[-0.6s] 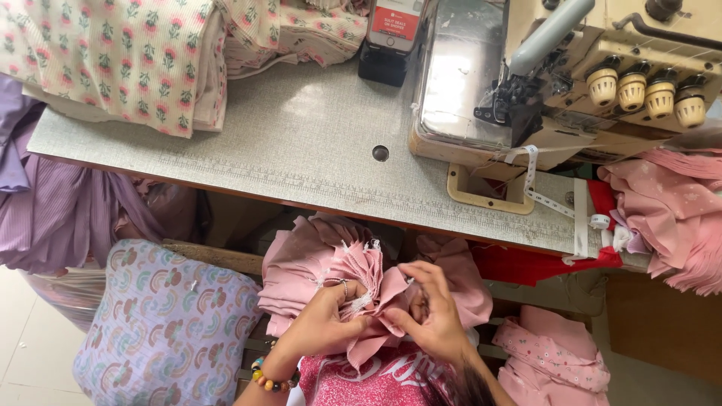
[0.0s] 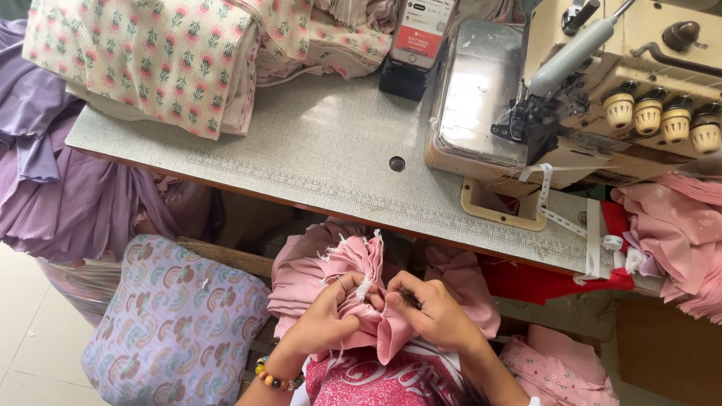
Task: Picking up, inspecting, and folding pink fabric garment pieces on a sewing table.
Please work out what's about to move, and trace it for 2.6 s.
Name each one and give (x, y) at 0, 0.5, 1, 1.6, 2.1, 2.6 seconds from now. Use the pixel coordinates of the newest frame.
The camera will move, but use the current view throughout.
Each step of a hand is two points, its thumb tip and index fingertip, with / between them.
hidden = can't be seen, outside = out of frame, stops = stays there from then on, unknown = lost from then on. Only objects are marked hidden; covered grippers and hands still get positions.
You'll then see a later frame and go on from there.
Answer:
large bundle of pink fabric pieces: (335, 285) (336, 287) (244, 284) (299, 293) (317, 290) (315, 290)
small pink fabric piece: (465, 288) (465, 288) (456, 291) (446, 306) (464, 296) (456, 296)
small dark thread snips: (408, 298) (426, 267) (455, 279) (487, 291) (432, 280) (413, 273)
left hand: (358, 319)/(368, 285) (364, 298)/(364, 309) (152, 284)/(164, 288) (371, 292)/(368, 305) (395, 298)/(399, 299) (394, 288)/(393, 282)
right hand: (388, 293)/(393, 299) (406, 263)/(407, 258) (431, 297)/(436, 288) (476, 290)/(470, 296) (408, 276)/(412, 283) (395, 268)/(402, 267)

